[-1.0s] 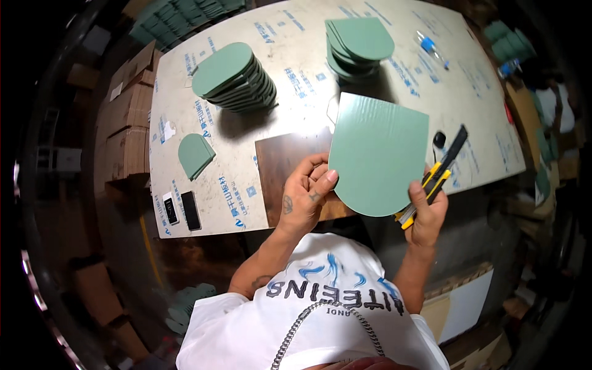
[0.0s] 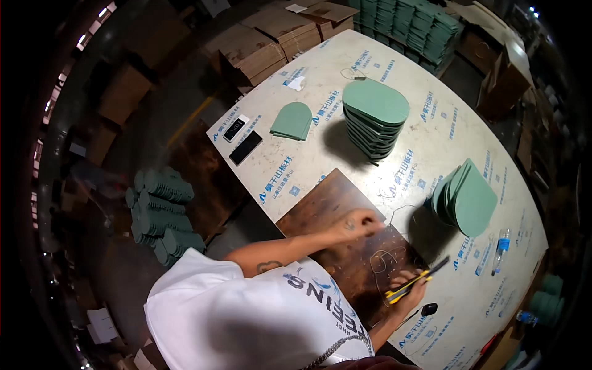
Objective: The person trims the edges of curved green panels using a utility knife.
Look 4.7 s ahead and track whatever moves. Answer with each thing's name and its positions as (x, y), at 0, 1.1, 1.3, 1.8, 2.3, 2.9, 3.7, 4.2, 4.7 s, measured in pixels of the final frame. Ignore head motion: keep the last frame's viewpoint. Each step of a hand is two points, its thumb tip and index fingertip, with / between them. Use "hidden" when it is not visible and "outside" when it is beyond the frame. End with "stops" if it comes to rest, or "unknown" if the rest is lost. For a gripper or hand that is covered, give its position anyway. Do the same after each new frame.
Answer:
yellow and black utility knife: (415, 281) (301, 246) (297, 262) (289, 327) (277, 361) (286, 364) outside outside outside
left hand: (382, 226)/(377, 230) (313, 224)/(310, 224) (315, 242)/(313, 241) (313, 319)/(318, 318) (288, 365)/(285, 359) (298, 367)/(296, 365) outside outside outside
right hand: (426, 276)/(417, 269) (297, 244)/(290, 244) (294, 261)/(289, 258) (289, 328)/(288, 318) (276, 359)/(272, 352) (283, 360)/(283, 354) outside outside outside

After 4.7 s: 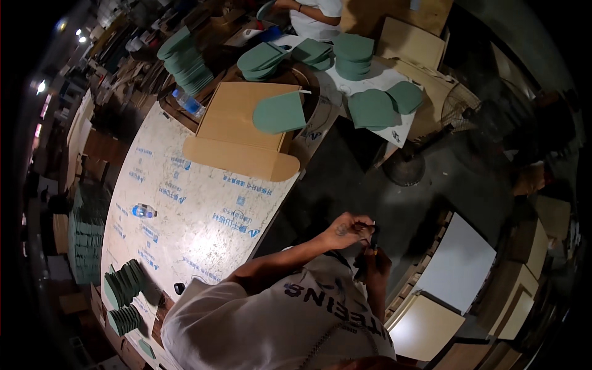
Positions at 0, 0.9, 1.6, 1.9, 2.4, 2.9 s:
yellow and black utility knife: (371, 245) (431, 139) (430, 162) (428, 236) (414, 287) (382, 326)
left hand: (371, 230)/(371, 230) (417, 114)/(418, 119) (419, 134)/(417, 140) (434, 214)/(434, 212) (425, 285)/(423, 281) (388, 335)/(389, 328)
right hand: (368, 249)/(362, 250) (436, 130)/(427, 137) (432, 159)/(427, 164) (430, 233)/(424, 233) (415, 282)/(413, 278) (385, 328)/(387, 320)

